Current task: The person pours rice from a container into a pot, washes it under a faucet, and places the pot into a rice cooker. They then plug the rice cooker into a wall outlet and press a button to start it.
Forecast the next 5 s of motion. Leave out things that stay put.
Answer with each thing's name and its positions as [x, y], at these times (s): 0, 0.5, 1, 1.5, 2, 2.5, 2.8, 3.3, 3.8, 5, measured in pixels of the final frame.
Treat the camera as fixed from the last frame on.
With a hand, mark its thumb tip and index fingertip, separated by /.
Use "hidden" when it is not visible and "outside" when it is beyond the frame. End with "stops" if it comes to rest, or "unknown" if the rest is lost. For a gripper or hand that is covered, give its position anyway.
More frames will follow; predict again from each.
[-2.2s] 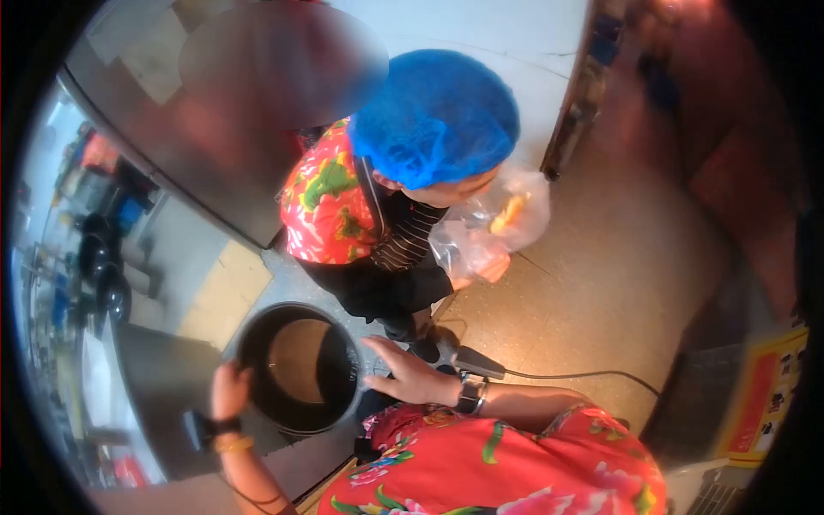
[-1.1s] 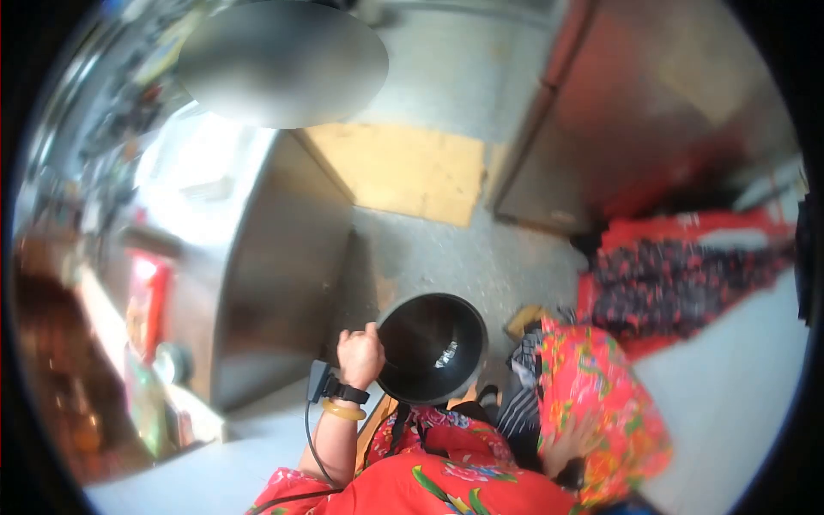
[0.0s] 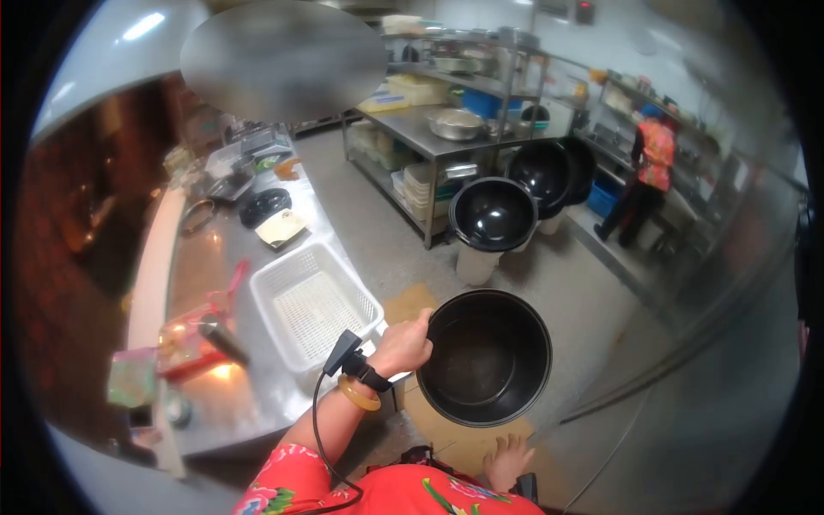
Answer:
black rice cooker inner pot: [483, 358] [462, 236] [341, 189] [314, 190] [284, 199] [270, 215] stops
left hand: [425, 339]/[427, 318] [422, 224]/[419, 209] [329, 197]/[319, 197] [310, 200]/[300, 205] [289, 216]/[283, 216] [263, 224]/[264, 229] [280, 184]/[269, 188] [363, 179]/[357, 181] [340, 180]/[337, 183] [353, 191]/[347, 193]
right hand: [495, 455]/[506, 439] [537, 330]/[539, 320] [494, 240]/[492, 234] [443, 193]/[439, 190] [408, 171]/[405, 169] [407, 175]/[406, 174] [411, 166]/[409, 160] [395, 164]/[391, 158] [384, 166]/[386, 163] [413, 180]/[412, 181]

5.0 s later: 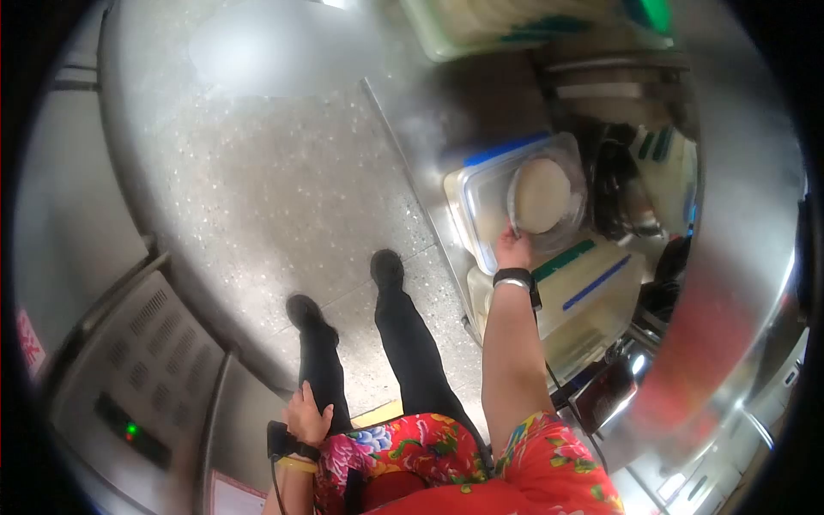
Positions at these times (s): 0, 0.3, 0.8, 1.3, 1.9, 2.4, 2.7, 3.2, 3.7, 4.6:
round clear bowl of white powder: [546, 197] [460, 106] [412, 120] [422, 108] [422, 108] [422, 108] [422, 108] hidden hidden hidden
clear plastic rice container with blue clips: [502, 212] [502, 212] [502, 212] [502, 212] [454, 238] [366, 319] outside outside outside outside
translucent rectangular plastic lid: [518, 203] [518, 203] [518, 203] [518, 203] [456, 233] [361, 328] outside outside outside outside
stainless steel bowl: hidden hidden hidden hidden [465, 227] [374, 323] outside outside outside outside
left hand: [331, 409]/[304, 384] [315, 349]/[299, 323] [375, 240]/[361, 220] [477, 233]/[455, 212] [402, 259]/[388, 248] [291, 392]/[275, 380] outside outside outside outside
right hand: [521, 228]/[516, 221] [453, 160]/[451, 156] [403, 170]/[409, 169] [509, 207]/[511, 199] [540, 190]/[547, 193] [474, 242]/[463, 240] [398, 509]/[361, 423] unknown

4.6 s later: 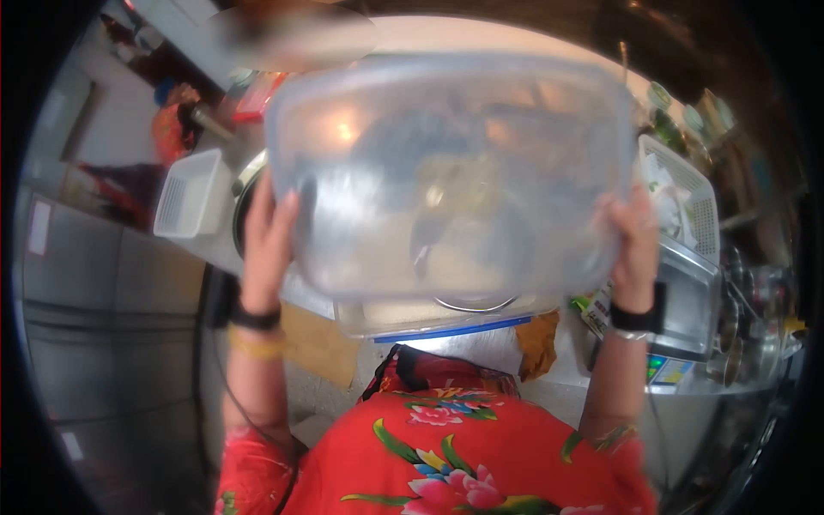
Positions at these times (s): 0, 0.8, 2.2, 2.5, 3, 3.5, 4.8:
black rice cooker inner pot: [264, 206] [264, 206] [264, 206] [264, 206] [264, 206] [262, 218] [285, 216]
clear plastic rice container with blue clips: [444, 277] [444, 277] [435, 260] [434, 251] [433, 260] [440, 267] [440, 267]
translucent rectangular plastic lid: [451, 178] [481, 112] stops
stainless steel bowl: [472, 251] [450, 243] [399, 257] [389, 259] [407, 249] [255, 186] [351, 223]
left hand: [292, 194]/[275, 162] [308, 294]/[302, 281] [343, 285]/[326, 294] [334, 287]/[322, 297] [306, 274]/[328, 300] [235, 241]/[218, 231] [323, 305]/[323, 297]
right hand: [616, 207]/[618, 179] [519, 207]/[529, 190] [499, 270]/[495, 243] [469, 274]/[467, 267] [486, 279]/[485, 268] [369, 213]/[371, 201] [515, 262]/[490, 201]

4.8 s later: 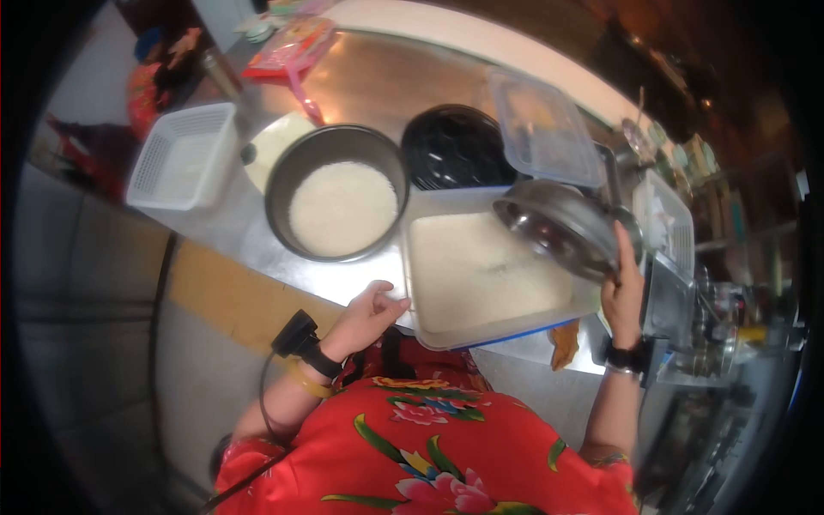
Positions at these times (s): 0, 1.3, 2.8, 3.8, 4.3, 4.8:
stainless steel bowl: [558, 229] [513, 164] [479, 254] [355, 151] [537, 255] [503, 248]
left hand: [401, 305]/[392, 295] [403, 304]/[402, 296] [389, 301]/[386, 300] [323, 298]/[326, 298] [381, 316]/[380, 310] [399, 318]/[393, 317]
right hand: [619, 271]/[621, 225] [573, 227]/[562, 218] [525, 297]/[540, 256] [449, 201]/[455, 136] [591, 292]/[584, 246] [558, 276]/[557, 258]

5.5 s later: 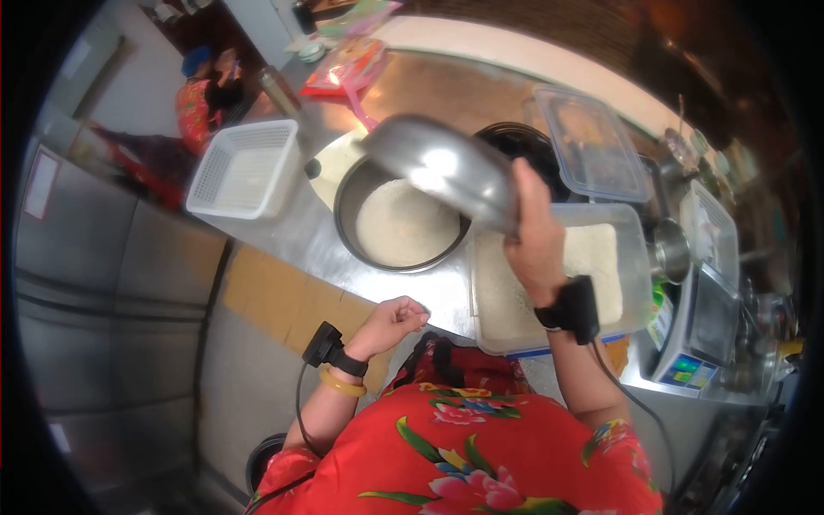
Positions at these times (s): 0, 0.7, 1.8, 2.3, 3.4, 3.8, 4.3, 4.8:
clear plastic rice container with blue clips: [561, 279] [561, 279] [561, 279] [560, 281] [587, 412] [557, 483] [560, 476] [524, 469]
translucent rectangular plastic lid: [590, 144] [601, 146] [600, 266] [565, 275] [595, 415] [561, 489] [563, 480] [527, 472]
stainless steel bowl: [443, 174] [568, 273] [568, 273] [562, 275] [603, 424] [572, 494] [572, 487] [538, 474]
left hand: [426, 318]/[424, 317] [498, 295]/[473, 265] [475, 265]/[462, 257] [511, 267]/[499, 249] [595, 334]/[589, 326] [605, 453]/[604, 446] [604, 456]/[602, 453] [558, 456]/[559, 449]
right hand: [525, 218]/[521, 162] [657, 213]/[669, 192] [692, 318]/[694, 290] [652, 288]/[665, 271] [603, 482]/[601, 475] outside [527, 509]/[521, 504] [508, 502]/[496, 503]

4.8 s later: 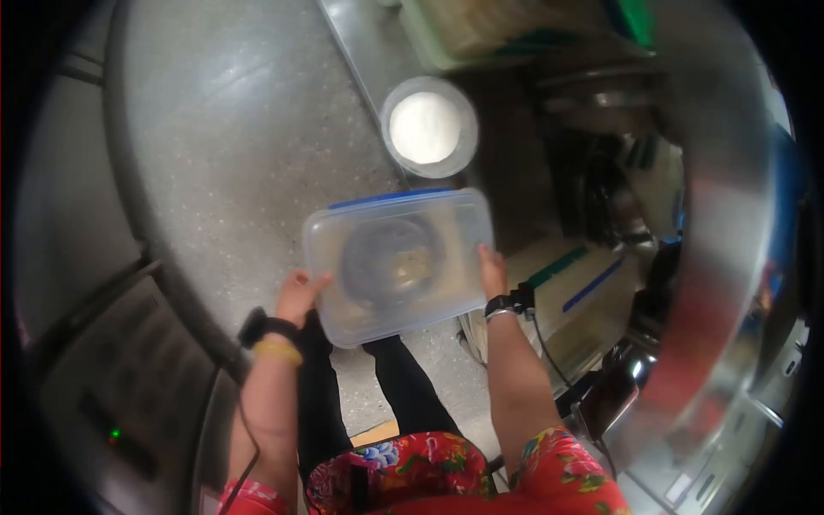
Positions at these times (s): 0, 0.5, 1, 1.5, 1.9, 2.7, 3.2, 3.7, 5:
black rice cooker inner pot: outside outside outside outside outside outside outside [602, 496] [681, 397]
clear plastic rice container with blue clips: [399, 269] [481, 229] [481, 229] [481, 229] [481, 229] [481, 229] hidden hidden hidden
translucent rectangular plastic lid: [400, 265] [488, 224] [488, 224] [488, 224] [488, 224] [488, 224] hidden hidden hidden
stainless steel bowl: [391, 261] [496, 223] hidden hidden hidden hidden hidden hidden hidden
left hand: [328, 276]/[317, 279] [410, 277]/[389, 263] [291, 473]/[279, 449] outside outside outside outside [605, 508]/[604, 505] [686, 398]/[685, 398]
right hand: [481, 245]/[490, 247] [418, 284]/[445, 261] [422, 493]/[422, 474] outside outside outside outside [589, 510]/[593, 501] [673, 408]/[673, 403]

